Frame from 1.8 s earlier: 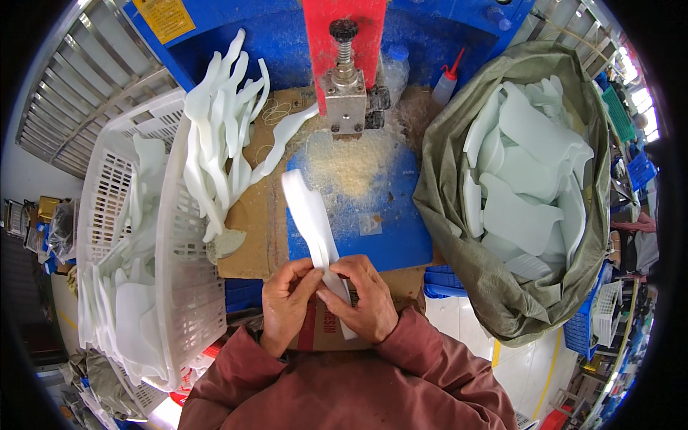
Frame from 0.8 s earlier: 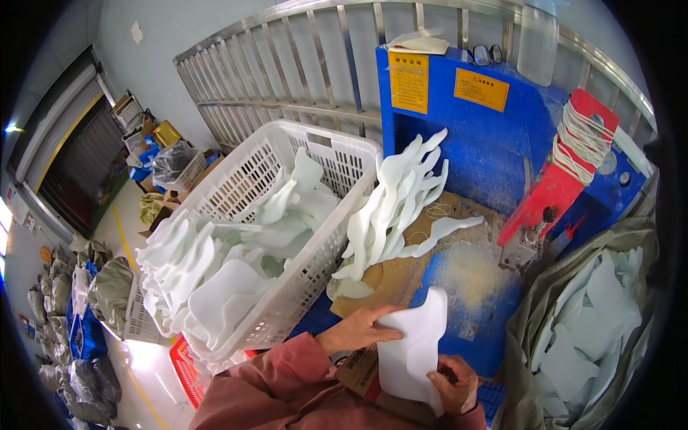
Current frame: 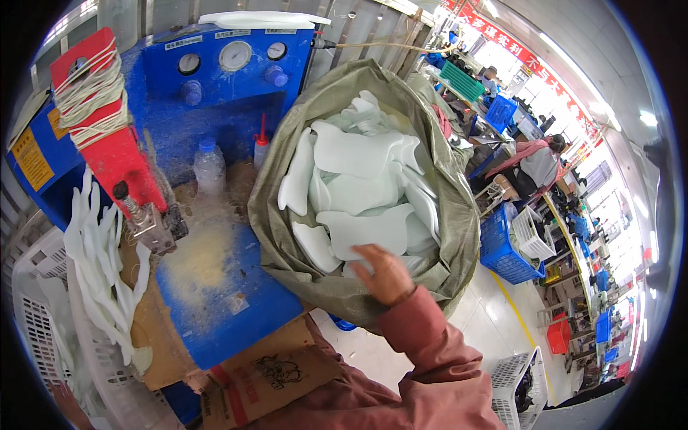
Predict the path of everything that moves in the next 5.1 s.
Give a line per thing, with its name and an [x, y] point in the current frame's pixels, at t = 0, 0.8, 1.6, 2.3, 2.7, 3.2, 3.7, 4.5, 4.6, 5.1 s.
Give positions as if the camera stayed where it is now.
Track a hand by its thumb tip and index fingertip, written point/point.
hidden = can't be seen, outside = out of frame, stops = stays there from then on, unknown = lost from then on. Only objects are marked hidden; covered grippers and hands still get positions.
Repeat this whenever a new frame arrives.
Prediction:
white winged foam panel: [368, 233] [383, 219] [223, 342] [165, 323] [156, 323] [168, 309] [188, 288] [189, 280] [194, 279] [218, 277]
left hand: [60, 382]/[53, 371] [146, 361]/[134, 343] [207, 377]/[200, 346] [140, 341]/[125, 320] [131, 339]/[118, 317] [138, 323]/[127, 299] [159, 306]/[152, 283] [150, 291]/[150, 274] [155, 290]/[155, 272] [176, 287]/[173, 263]
right hand: [355, 267]/[357, 250] [410, 220]/[417, 210] [283, 314]/[273, 305] [200, 283]/[200, 289] [192, 280]/[185, 274] [208, 266]/[201, 256] [235, 247]/[232, 239] [236, 233]/[233, 227] [242, 234]/[238, 229] [271, 237]/[264, 230]

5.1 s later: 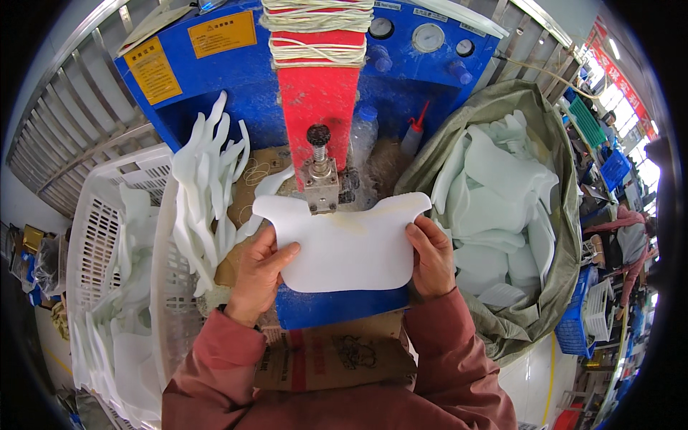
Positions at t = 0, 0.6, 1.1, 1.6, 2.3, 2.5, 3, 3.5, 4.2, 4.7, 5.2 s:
white winged foam panel: [344, 249] [371, 260] [393, 269] [339, 307] [333, 309] [329, 310] [318, 297] [318, 297] [310, 293] [314, 296] [318, 301]
wavy white foam strip: [267, 188] [267, 188] [267, 188] [267, 188] [251, 194] [244, 221] [324, 326] [333, 297] stops
left hand: [295, 246]/[297, 221] [324, 256]/[322, 230] [347, 261]/[346, 239] [242, 266]/[240, 254] [227, 207]/[226, 195] [217, 245]/[219, 229] [262, 317]/[268, 308] [272, 305]/[272, 293] [272, 293]/[270, 284] stops
right hand: [410, 227]/[404, 218] [436, 244]/[431, 231] [453, 255]/[448, 243] [390, 288]/[385, 282] [385, 299]/[382, 286] [353, 306]/[348, 287] [340, 347]/[325, 316] [335, 331]/[320, 304] [326, 320]/[314, 293] [327, 316]/[318, 292] [328, 310]/[318, 292]

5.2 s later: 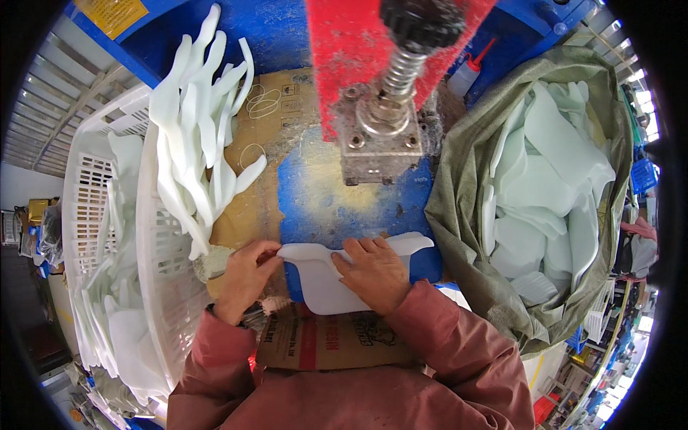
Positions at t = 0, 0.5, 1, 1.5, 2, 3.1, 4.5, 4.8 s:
white winged foam panel: [339, 285] [341, 288] [361, 285] [363, 282] [364, 281] [376, 264] [380, 274] [368, 292]
wavy white foam strip: [350, 261] [349, 258] [356, 264] [354, 262] [355, 259] [353, 252] [344, 241] [353, 251]
left hand: [279, 258]/[276, 248] [327, 255]/[326, 243] [326, 256]/[322, 249] [326, 257]/[322, 252] [326, 254]/[325, 246] [374, 266]/[375, 249] [360, 251]/[360, 239] [349, 245]/[350, 233]
right hand: [346, 276]/[336, 254] [349, 277]/[341, 256] [403, 263]/[402, 249] [400, 243]/[398, 235] [397, 241]/[394, 228] [420, 236]/[424, 232] [396, 216]/[404, 210] [373, 210]/[376, 201]

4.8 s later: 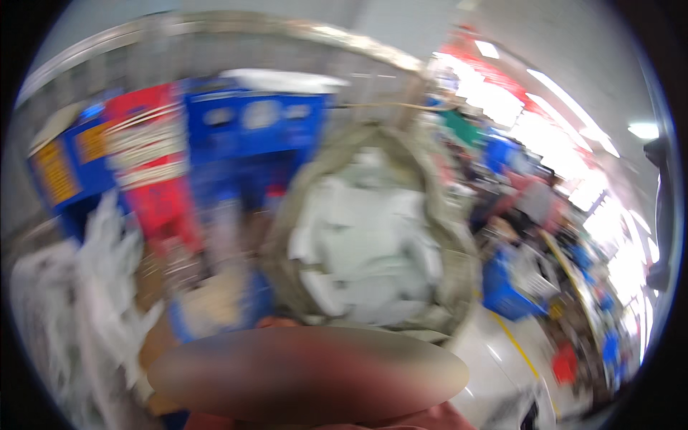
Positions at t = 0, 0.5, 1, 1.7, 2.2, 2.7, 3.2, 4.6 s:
wavy white foam strip: [243, 365] [254, 376] hidden hidden hidden hidden hidden hidden
white winged foam panel: [360, 210] [360, 210] [360, 210] [375, 219] [402, 229] [359, 282] [244, 387] [174, 364]
white winged foam panel: hidden hidden hidden [376, 267] [376, 267] [337, 307] [337, 291] [337, 291]
left hand: [245, 363]/[242, 354] [253, 389]/[249, 375] unknown
right hand: [254, 333]/[254, 326] [277, 375]/[265, 358] [288, 394]/[270, 376] [387, 242]/[394, 239] [437, 252]/[439, 246] [396, 300]/[398, 297] [294, 388]/[287, 372] [211, 334]/[203, 318]

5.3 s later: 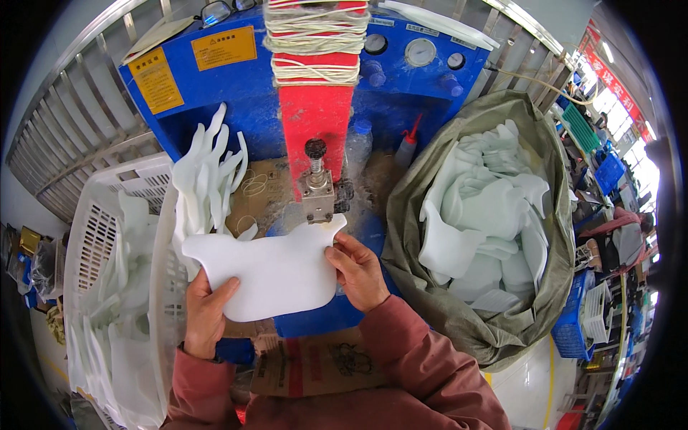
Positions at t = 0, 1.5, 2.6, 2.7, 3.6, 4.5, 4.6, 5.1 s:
white winged foam panel: [272, 273] [339, 250] [346, 261] [347, 262] [380, 276] [337, 309] stops
left hand: [234, 279]/[230, 255] [301, 248]/[301, 231] [307, 259]/[306, 236] [309, 260]/[308, 236] [349, 270]/[346, 245] [192, 259]/[171, 241] [197, 252]/[171, 230] [173, 265]/[161, 234]
right hand: [327, 249]/[322, 231] [394, 227]/[389, 213] [406, 247]/[401, 231] [408, 248]/[403, 232] [439, 267]/[437, 250] [391, 295]/[393, 285] [393, 297]/[393, 287] [374, 307]/[371, 297]

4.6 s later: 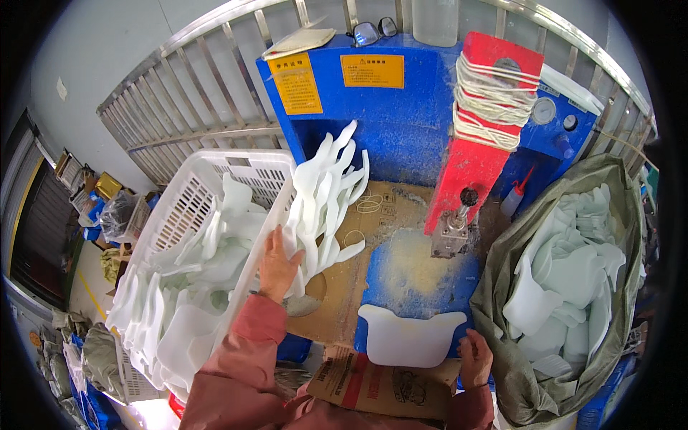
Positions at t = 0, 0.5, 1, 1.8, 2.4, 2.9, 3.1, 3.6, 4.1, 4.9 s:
white winged foam panel: [410, 340] [408, 339] [401, 339] [401, 339] [401, 339] [394, 341] [393, 342] [393, 343] [394, 345] [409, 349]
wavy white foam strip: [292, 223] [282, 220] [337, 289] [411, 326] [411, 327] [410, 325] [409, 326] [410, 326] [409, 323] [413, 327]
left hand: [296, 253]/[276, 226] [268, 258]/[264, 227] [324, 313]/[332, 300] [378, 349]/[387, 332] [354, 320]/[357, 309] [357, 313]/[355, 308] [358, 313]/[355, 310] [358, 312]/[352, 310] [367, 313]/[366, 305] [384, 324]/[382, 317]
right hand: [464, 342]/[467, 332] [446, 346]/[446, 337] [422, 343]/[414, 323] [416, 373]/[423, 337] [404, 356]/[404, 328] [400, 349]/[400, 323] [399, 349]/[398, 325] [400, 343]/[399, 325] [401, 336]/[398, 325] [447, 325]/[448, 317]

